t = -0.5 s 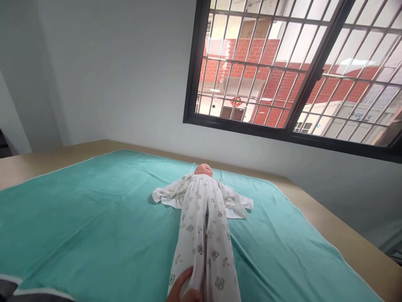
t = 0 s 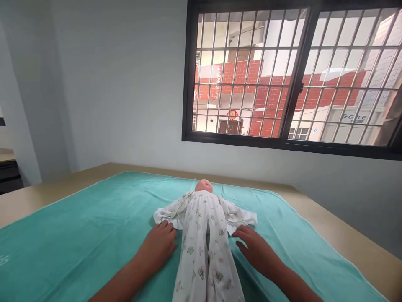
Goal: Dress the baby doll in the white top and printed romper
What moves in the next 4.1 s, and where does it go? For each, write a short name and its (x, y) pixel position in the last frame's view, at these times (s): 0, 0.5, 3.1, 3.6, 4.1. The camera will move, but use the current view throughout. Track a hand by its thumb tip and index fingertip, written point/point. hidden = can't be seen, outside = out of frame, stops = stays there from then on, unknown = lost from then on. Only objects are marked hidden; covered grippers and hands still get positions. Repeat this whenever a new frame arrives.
left hand: (174, 243)/(174, 244) (198, 219)/(204, 219) (177, 235)/(174, 239) (175, 244)/(172, 250) (184, 230)/(182, 238)
right hand: (238, 242)/(231, 242) (222, 229)/(220, 234) unknown

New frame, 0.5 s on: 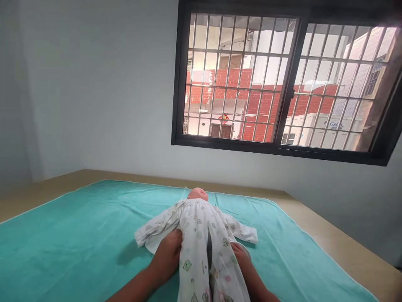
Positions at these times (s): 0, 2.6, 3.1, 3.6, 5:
white printed baby top: (197, 223) (195, 227) (194, 228) (196, 231) (205, 247)
left hand: (189, 244)/(197, 242) (161, 272)/(155, 280) (157, 289)/(152, 299) (169, 266)/(166, 279) unknown

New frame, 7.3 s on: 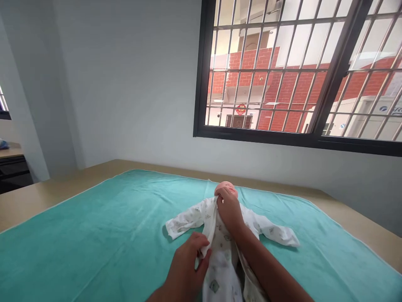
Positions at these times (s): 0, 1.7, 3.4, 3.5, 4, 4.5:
white printed baby top: (221, 231) (224, 236) (228, 240) (228, 236) stops
left hand: (207, 250)/(208, 247) (194, 258)/(189, 270) (184, 224)/(180, 211) (183, 223)/(180, 211) (190, 228)/(191, 215) (188, 230)/(189, 217)
right hand: (224, 197)/(217, 198) (215, 210)/(213, 207) (240, 196)/(233, 195) (261, 203)/(257, 201) (287, 227)/(291, 232) (307, 235)/(306, 234)

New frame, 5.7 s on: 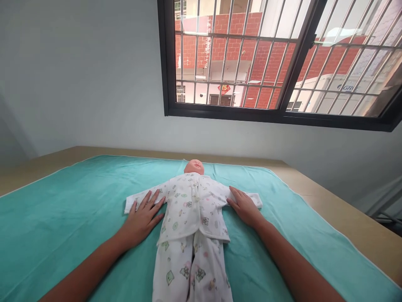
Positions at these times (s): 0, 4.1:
left hand: (163, 214)/(166, 197) (174, 235)/(185, 223)

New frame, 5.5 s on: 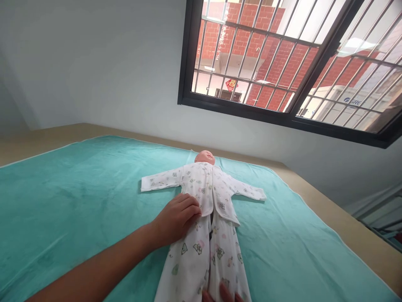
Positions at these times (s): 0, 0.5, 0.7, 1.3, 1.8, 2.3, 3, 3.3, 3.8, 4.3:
left hand: (197, 215)/(201, 217) (198, 210)/(199, 216) (199, 177)/(201, 184) (207, 163)/(205, 167) (210, 161)/(208, 165) stops

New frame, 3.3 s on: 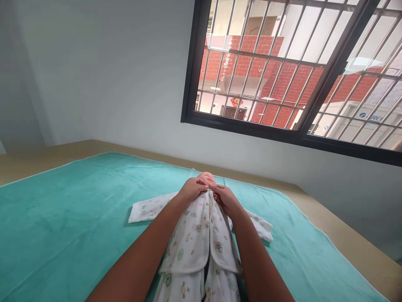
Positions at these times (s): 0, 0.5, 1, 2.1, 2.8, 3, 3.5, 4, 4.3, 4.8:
left hand: (210, 187)/(208, 190) (210, 188)/(209, 190) (210, 188)/(210, 189) (207, 192)/(209, 189) (204, 189)/(208, 191) (200, 196)/(206, 195) (205, 206)/(208, 203) (206, 207)/(209, 205) (204, 206)/(206, 208) (202, 206)/(204, 209)
right hand: (211, 185)/(212, 191) (212, 188)/(212, 190) (212, 193)/(212, 192) (211, 191)/(213, 194) (210, 191)/(212, 193) (212, 191)/(213, 193) (211, 205)/(213, 206) (213, 206)/(213, 203) (215, 206)/(213, 209) (210, 211)/(216, 210)

